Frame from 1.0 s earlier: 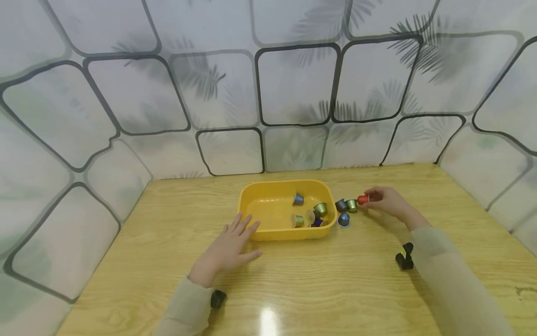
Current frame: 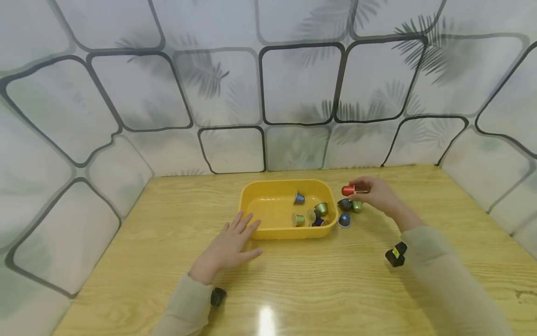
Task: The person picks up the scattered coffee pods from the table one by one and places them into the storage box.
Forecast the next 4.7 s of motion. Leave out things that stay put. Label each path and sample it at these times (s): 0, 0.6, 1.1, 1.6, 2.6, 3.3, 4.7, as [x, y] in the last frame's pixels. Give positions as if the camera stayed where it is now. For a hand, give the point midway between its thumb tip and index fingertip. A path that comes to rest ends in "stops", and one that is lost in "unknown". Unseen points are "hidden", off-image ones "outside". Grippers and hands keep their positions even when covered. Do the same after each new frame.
red coffee pod: [348, 190] [318, 190] [291, 196] [285, 202] [283, 224] stops
right hand: [348, 189] [318, 190] [291, 196] [284, 202] [283, 206] [298, 201] [338, 200]

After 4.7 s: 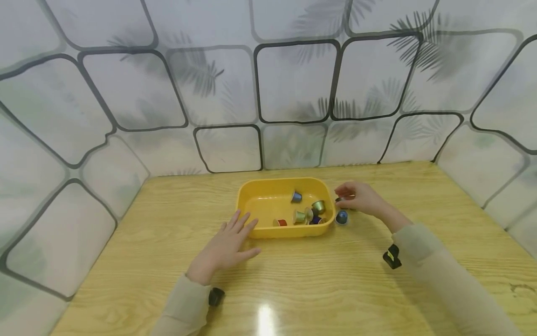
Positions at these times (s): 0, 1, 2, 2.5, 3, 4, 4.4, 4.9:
blue coffee pod: [342, 217] [342, 217] [342, 217] [341, 216] [347, 199] [324, 192] [311, 193] [307, 193]
right hand: [335, 197] [338, 208] [340, 218] [340, 215] [344, 200] [323, 191] [309, 194] [305, 193]

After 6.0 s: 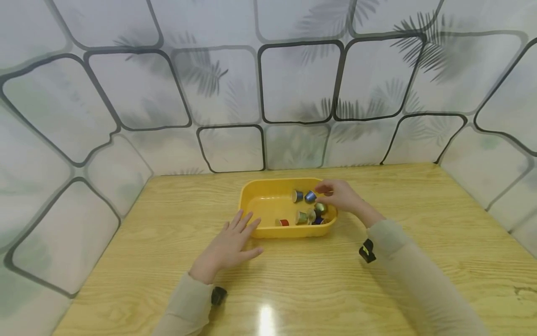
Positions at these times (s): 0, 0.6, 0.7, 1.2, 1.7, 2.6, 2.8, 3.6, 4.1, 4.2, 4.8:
green coffee pod: [357, 203] [357, 203] [357, 203] [357, 203] [357, 203] [355, 202] [355, 201] [356, 205] [357, 203] [358, 201] [358, 190]
right hand: [315, 195] [327, 193] [330, 193] [341, 194] [347, 195] [352, 199] [352, 202] [352, 209] [353, 206] [354, 204] [353, 192]

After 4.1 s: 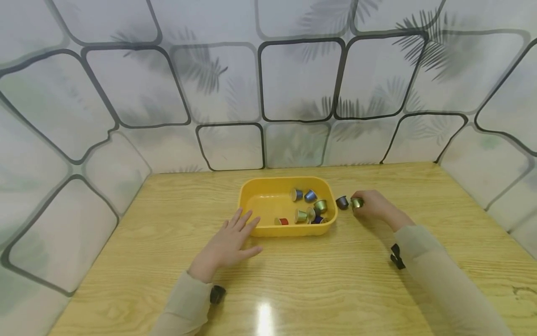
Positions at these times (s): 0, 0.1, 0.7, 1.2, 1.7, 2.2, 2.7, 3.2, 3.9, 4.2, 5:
green coffee pod: [357, 203] [358, 200] [358, 189] [340, 188] [304, 191] [289, 192] [286, 211] stops
right hand: [353, 205] [353, 203] [352, 191] [334, 190] [300, 193] [284, 195] [282, 196] [287, 196] [318, 191] [333, 188] [337, 195]

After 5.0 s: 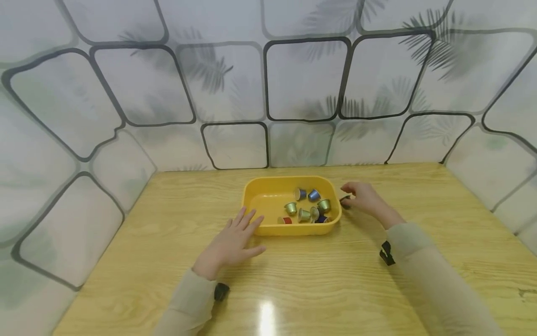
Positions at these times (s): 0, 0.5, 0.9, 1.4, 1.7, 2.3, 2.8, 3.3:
dark gray coffee pod: [346, 202] [346, 202] [345, 203] [345, 203] [347, 199] [348, 191] [338, 188] [317, 187]
right hand: [341, 194] [340, 202] [342, 207] [341, 206] [343, 201] [343, 192] [333, 190] [313, 190]

